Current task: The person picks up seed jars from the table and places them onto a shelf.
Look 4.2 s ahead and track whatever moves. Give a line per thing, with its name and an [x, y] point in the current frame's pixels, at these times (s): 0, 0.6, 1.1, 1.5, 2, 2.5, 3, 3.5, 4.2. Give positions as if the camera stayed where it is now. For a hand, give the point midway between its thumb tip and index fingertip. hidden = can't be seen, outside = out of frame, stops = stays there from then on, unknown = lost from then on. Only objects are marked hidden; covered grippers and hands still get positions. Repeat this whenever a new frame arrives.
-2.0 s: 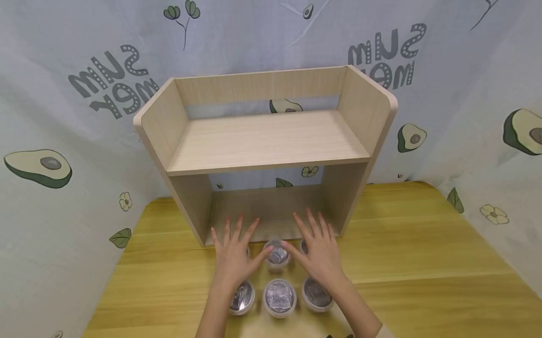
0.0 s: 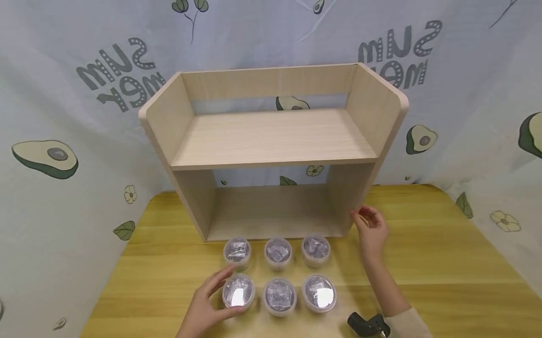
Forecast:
clear seed jar with purple label: [239, 293] [239, 293] [240, 294] [240, 293] [239, 292] [229, 280] [227, 276] [222, 265] [220, 252]
left hand: [249, 290] [253, 294] [254, 295] [255, 294] [254, 295] [243, 281] [241, 276] [235, 265] [233, 251]

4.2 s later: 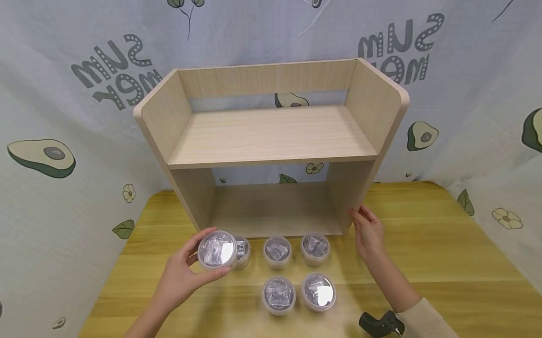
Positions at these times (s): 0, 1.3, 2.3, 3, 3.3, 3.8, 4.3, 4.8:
clear seed jar with purple label: [218, 252] [206, 201] [206, 147] [214, 135] [213, 131] stops
left hand: [231, 250] [217, 197] [215, 134] [224, 121] [224, 116] [224, 117] [224, 116] [222, 112]

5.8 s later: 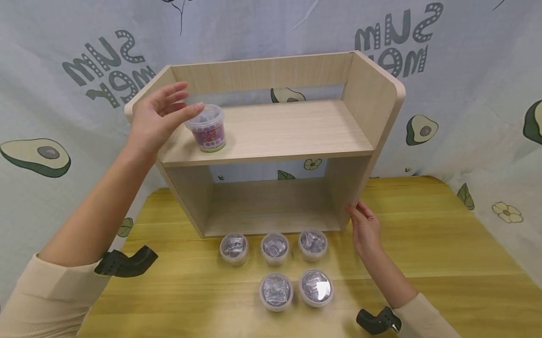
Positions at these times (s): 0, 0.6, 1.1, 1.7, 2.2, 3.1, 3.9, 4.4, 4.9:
left hand: [202, 93] [204, 101] [220, 150] [243, 189] [262, 216] [282, 264] [288, 294] [291, 296] [293, 295]

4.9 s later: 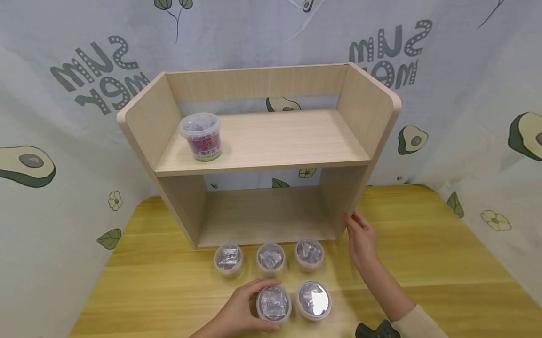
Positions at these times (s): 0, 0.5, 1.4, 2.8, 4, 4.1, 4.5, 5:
clear seed jar with purple label: [274, 304] [274, 304] [276, 305] [273, 271] [278, 225] [282, 217] [295, 192] [293, 160]
left hand: [290, 306] [290, 307] [293, 308] [291, 274] [295, 225] [297, 217] [312, 192] [311, 152]

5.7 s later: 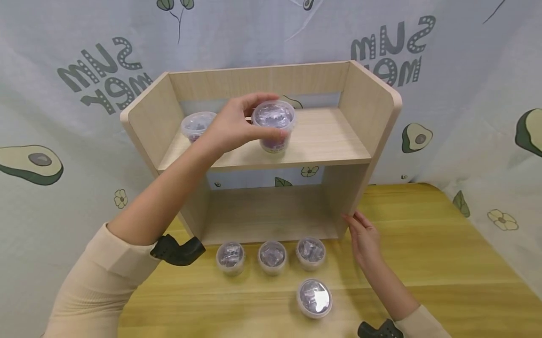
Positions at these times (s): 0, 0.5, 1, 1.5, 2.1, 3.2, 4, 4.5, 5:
left hand: [292, 115] [288, 116] [286, 117] [286, 103] [280, 88] [276, 113] [288, 163] [296, 194] [297, 208]

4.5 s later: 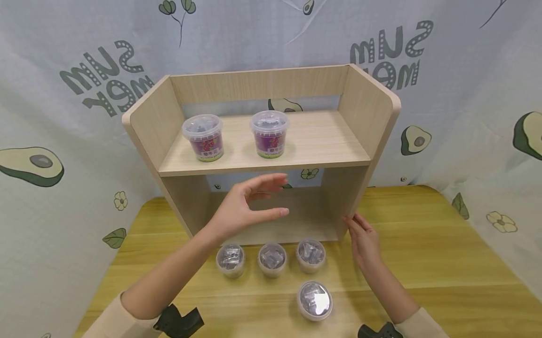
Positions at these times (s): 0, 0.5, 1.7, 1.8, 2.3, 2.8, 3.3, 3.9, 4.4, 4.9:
left hand: [296, 195] [297, 209] [327, 256] [329, 259] [332, 269] [340, 288] [342, 301] [339, 307] stops

